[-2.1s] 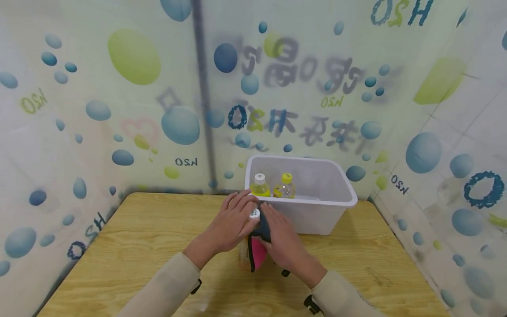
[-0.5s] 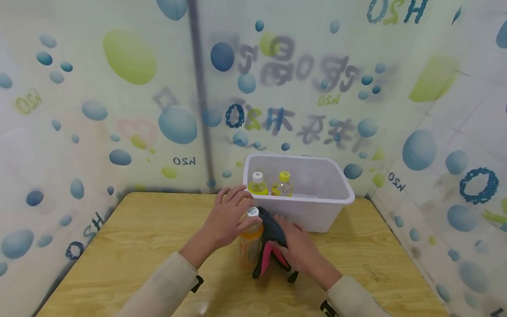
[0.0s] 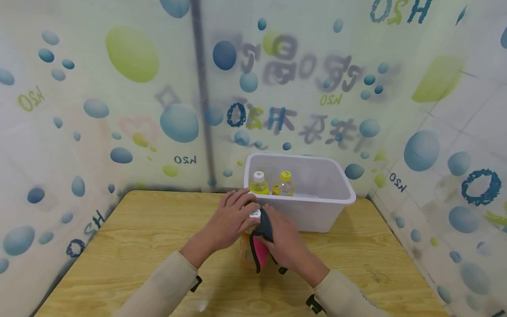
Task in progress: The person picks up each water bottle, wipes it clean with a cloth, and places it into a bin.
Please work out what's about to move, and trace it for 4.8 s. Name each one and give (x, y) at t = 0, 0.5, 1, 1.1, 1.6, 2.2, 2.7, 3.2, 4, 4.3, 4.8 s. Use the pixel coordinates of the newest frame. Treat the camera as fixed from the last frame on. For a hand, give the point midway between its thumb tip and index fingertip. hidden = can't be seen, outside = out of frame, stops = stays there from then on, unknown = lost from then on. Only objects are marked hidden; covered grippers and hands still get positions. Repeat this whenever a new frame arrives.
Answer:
black and pink cloth: (263, 240) (263, 249) (271, 249) (272, 249) (264, 248) (258, 241) (263, 254) (274, 251) (259, 240) (263, 243) (274, 250)
right hand: (257, 221) (259, 237) unknown

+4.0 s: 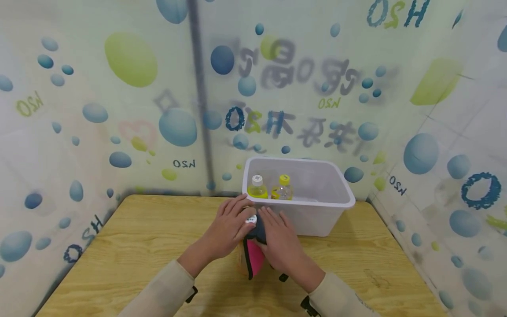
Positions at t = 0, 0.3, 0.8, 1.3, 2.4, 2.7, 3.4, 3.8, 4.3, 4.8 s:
black and pink cloth: (257, 244) (261, 247) (273, 255) (270, 257) (265, 246) (262, 244) (266, 258) (276, 255) (266, 255) (260, 245)
right hand: (253, 227) (257, 233) (256, 257) (262, 253) (260, 227) (255, 224) (258, 253) (257, 259) (261, 244) (257, 230)

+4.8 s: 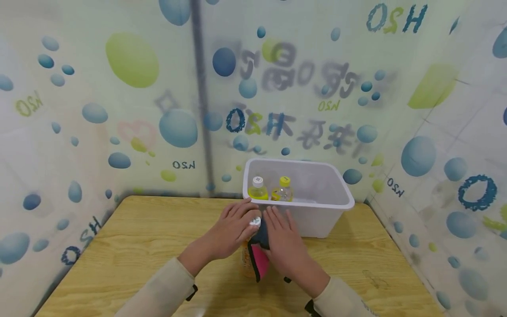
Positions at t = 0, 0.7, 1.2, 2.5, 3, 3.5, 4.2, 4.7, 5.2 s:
black and pink cloth: (261, 246) (265, 256) (276, 256) (262, 245) (264, 260) (277, 256) (277, 259) (273, 252) (265, 245)
right hand: (258, 231) (261, 248) (256, 260) (255, 230) (260, 252) (260, 263) (270, 249) (268, 239) (262, 231)

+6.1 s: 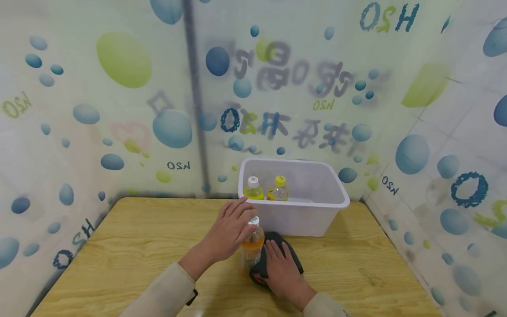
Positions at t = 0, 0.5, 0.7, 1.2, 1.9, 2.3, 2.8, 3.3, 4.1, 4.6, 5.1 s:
black and pink cloth: (274, 257) (269, 261) (264, 254) (261, 248) (267, 261) (276, 257) (268, 254) (261, 246) (274, 256) (276, 257) (276, 249)
right hand: (259, 264) (258, 254) (260, 243) (254, 227) (258, 256) (258, 262) (262, 239) (256, 227) (254, 256) (257, 262) (275, 241)

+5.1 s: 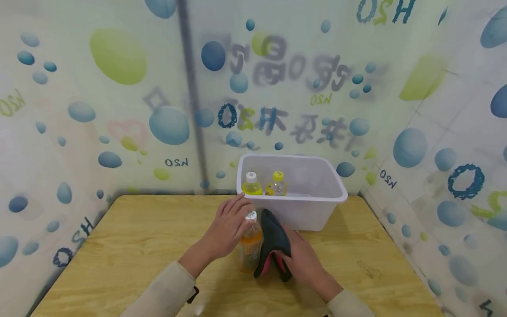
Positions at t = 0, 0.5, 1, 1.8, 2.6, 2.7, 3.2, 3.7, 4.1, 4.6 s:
white-capped bottle with orange label: (250, 242) (251, 243) (251, 242) (252, 243) (281, 200) (287, 193) (308, 160) (305, 177) (302, 184) (299, 190)
black and pink cloth: (273, 244) (330, 242) (326, 257) (322, 262) stops
left hand: (251, 216) (251, 215) (250, 215) (250, 216) (276, 171) (281, 161) (302, 133) (305, 153) (300, 168) (295, 177)
right hand: (274, 236) (329, 233) (302, 262) (304, 240) (334, 189) (333, 189) unknown

